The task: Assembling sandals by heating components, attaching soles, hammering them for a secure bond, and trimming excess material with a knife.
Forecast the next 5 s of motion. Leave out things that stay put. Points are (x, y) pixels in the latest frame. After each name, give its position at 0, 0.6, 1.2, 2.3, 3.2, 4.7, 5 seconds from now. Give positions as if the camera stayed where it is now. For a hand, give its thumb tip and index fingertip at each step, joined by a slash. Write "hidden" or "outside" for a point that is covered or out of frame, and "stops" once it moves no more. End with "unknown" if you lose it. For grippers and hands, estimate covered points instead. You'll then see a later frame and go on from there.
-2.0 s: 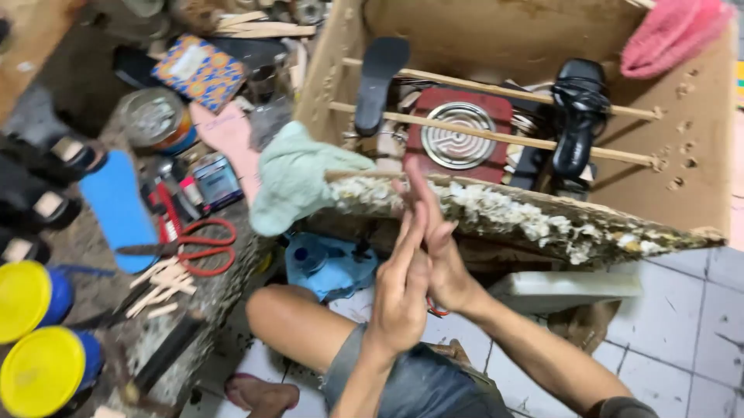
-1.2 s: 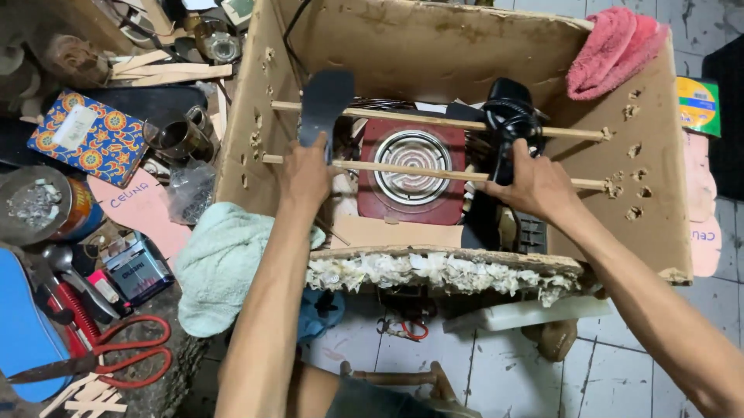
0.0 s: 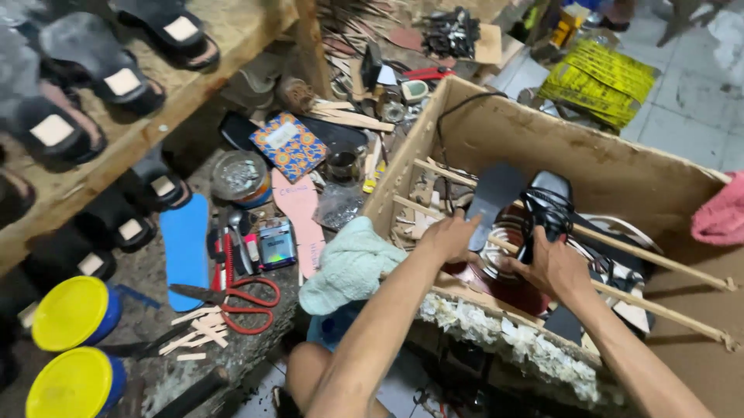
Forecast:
black strappy sandal with pink underside: (545, 214) (530, 224) (530, 224) (530, 224) (530, 224) (533, 231) (542, 244)
black strappy sandal: hidden hidden outside outside (472, 190) (453, 187) (453, 187)
left hand: (478, 261)/(477, 220) (387, 258)/(385, 239) outside unknown
right hand: (503, 263)/(539, 248) (468, 240)/(478, 232) outside outside (437, 224)/(475, 197) (556, 231)/(551, 203) (561, 227)/(558, 219)

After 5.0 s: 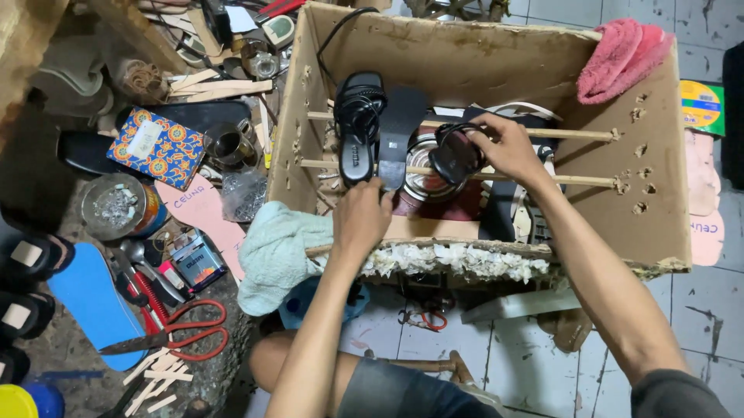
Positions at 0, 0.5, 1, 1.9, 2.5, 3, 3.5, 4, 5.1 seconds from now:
black strappy sandal with pink underside: (458, 152) (449, 139) (448, 142) (478, 108) (475, 111) (475, 114) (475, 115) (457, 119) outside
black heeled outsole: (396, 137) (398, 128) (398, 131) (397, 129) (397, 128) (398, 134) (401, 130) (401, 131) (343, 290)
left hand: (391, 201)/(386, 192) (398, 189)/(394, 186) (398, 191)/(394, 190) (395, 188)/(391, 187) (396, 191)/(392, 189) (399, 191)/(393, 191) (400, 191)/(394, 190) (397, 191)/(393, 192) outside
right hand: (468, 131)/(464, 123) (463, 124)/(458, 125) (459, 126)/(455, 129) (485, 100)/(500, 72) (470, 124)/(478, 91) (467, 128)/(474, 94) (467, 128)/(475, 95) (480, 104)/(486, 97) (389, 359)/(378, 361)

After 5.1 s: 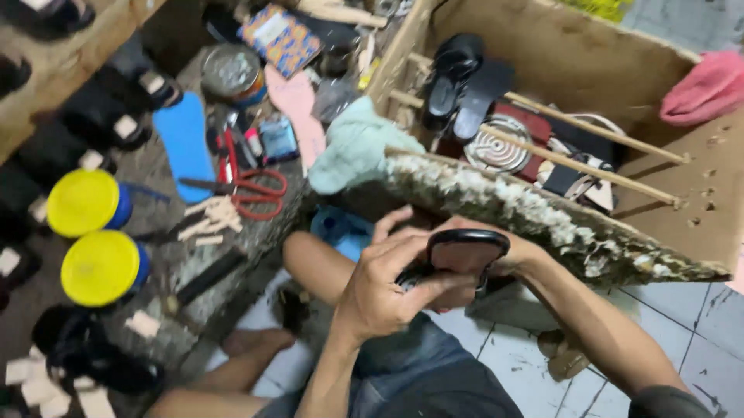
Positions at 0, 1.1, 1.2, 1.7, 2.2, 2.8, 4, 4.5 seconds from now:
black strappy sandal with pink underside: (463, 265) (334, 392) (332, 392) (347, 381) (360, 377) (365, 377) (319, 375) (306, 375)
hammer with black handle: (203, 282) (169, 357) (248, 357) (345, 305) (318, 316) (334, 329) (323, 343) (335, 317)
left hand: (453, 278)/(452, 240) (311, 370)/(311, 377) (311, 365)/(311, 369) (323, 358)/(323, 356) (338, 356)/(337, 362) (337, 360)/(335, 362) (306, 394)/(288, 388) (286, 401)/(272, 400)
right hand: (445, 239)/(429, 247) (230, 343)/(216, 313) (285, 350)/(274, 323) (358, 321)/(373, 320) (345, 316)/(361, 336) (357, 329)/(377, 366) (356, 337)/(366, 352) (359, 320)/(365, 337)

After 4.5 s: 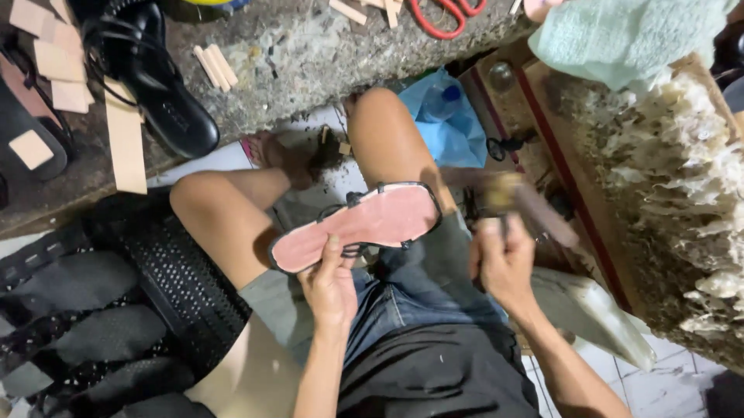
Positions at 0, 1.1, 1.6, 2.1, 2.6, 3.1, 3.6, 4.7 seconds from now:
black strappy sandal with pink underside: (358, 228) (355, 231) (352, 231) (373, 240) (360, 250) stops
hammer with black handle: (500, 209) (480, 257) (454, 214) (307, 78) (313, 82) stops
small beige strip: (224, 65) (224, 65) (224, 65) (224, 65) hidden hidden hidden (360, 205)
small beige strip: (217, 69) (217, 69) (217, 69) (217, 69) (242, 105) (263, 138) (324, 167) (353, 183)
left hand: (332, 240)/(316, 229) (333, 242)/(319, 234) (331, 237)/(329, 235) (335, 242)/(322, 226) (314, 257)/(289, 245) (246, 142)/(232, 128) (332, 179)/(324, 174) (336, 196)/(345, 191)
right hand: (487, 222)/(476, 242) (479, 266)/(467, 286) (442, 221)/(445, 195) (298, 97)/(303, 58) (228, 93)/(186, 37) (251, 80)/(209, 16) (329, 213)/(305, 157) (347, 209)/(341, 178)

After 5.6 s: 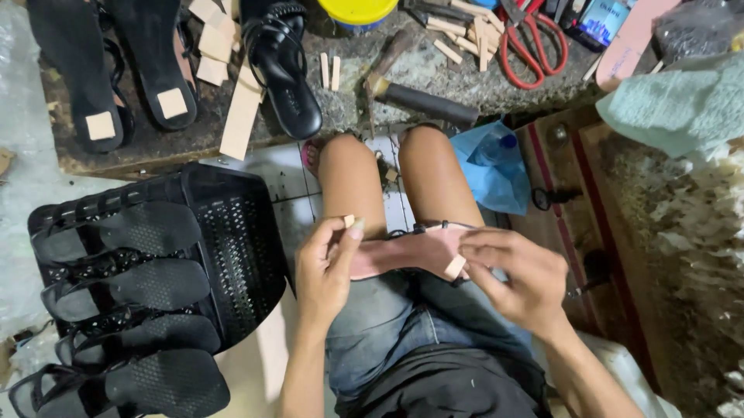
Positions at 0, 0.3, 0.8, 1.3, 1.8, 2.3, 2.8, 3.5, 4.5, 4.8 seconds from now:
black strappy sandal with pink underside: (409, 252) (414, 252) (411, 252) (406, 264) (408, 263) (410, 267) (402, 268) (402, 257) (408, 253) (410, 253)
small beige strip: (456, 266) (441, 273) (414, 268) (394, 264) (397, 259) (404, 262) (393, 266) (379, 251) (392, 252) (391, 251)
small beige strip: (349, 221) (362, 247) (331, 260) (333, 270) (336, 265) (336, 271) (338, 271) (358, 285) (390, 272) (391, 271)
left hand: (359, 228)/(360, 232) (362, 252)/(361, 250) (371, 263)/(339, 252) (372, 266)/(345, 268) (387, 260)/(346, 261) (389, 262)/(346, 268) (375, 265)/(347, 265) (345, 265)/(369, 267) (369, 262)/(348, 247) (375, 263)/(359, 239)
right hand: (457, 259)/(456, 255) (468, 268)/(458, 266) (432, 267)/(432, 261) (404, 260)/(405, 254) (405, 257)/(405, 254) (417, 249)/(420, 235) (405, 262)/(407, 247) (361, 290)/(356, 285) (406, 270)/(404, 264) (407, 267)/(406, 262)

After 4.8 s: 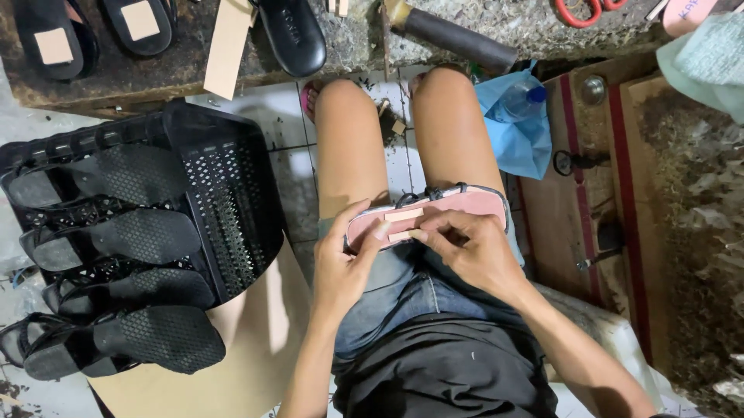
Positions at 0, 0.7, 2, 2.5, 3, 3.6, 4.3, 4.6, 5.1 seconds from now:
black strappy sandal with pink underside: (425, 218) (426, 219) (520, 268) (540, 273) (538, 261) (540, 262) (456, 281) (469, 265) (479, 251)
black heeled outsole: hidden hidden outside outside outside outside (532, 286) (551, 319) (498, 310)
small beige strip: (403, 215) (408, 213) (525, 251) (542, 259) (538, 252) (541, 248) (463, 256) (480, 249) hidden
small beige strip: (401, 236) (410, 232) (502, 258) (527, 259) (524, 251) (527, 249) (443, 259) (460, 256) hidden
left hand: (385, 228)/(368, 200) (404, 235)/(373, 206) (518, 233)/(509, 228) (548, 242)/(538, 235) (546, 238)/(532, 233) (557, 234)/(533, 190) (419, 208)/(441, 190) (429, 202)/(449, 180) (461, 229)/(487, 210)
right hand: (420, 234)/(419, 228) (419, 231)/(426, 192) (548, 261)/(544, 256) outside outside outside (522, 256)/(519, 227) (548, 284)/(559, 236) (503, 297)/(522, 239)

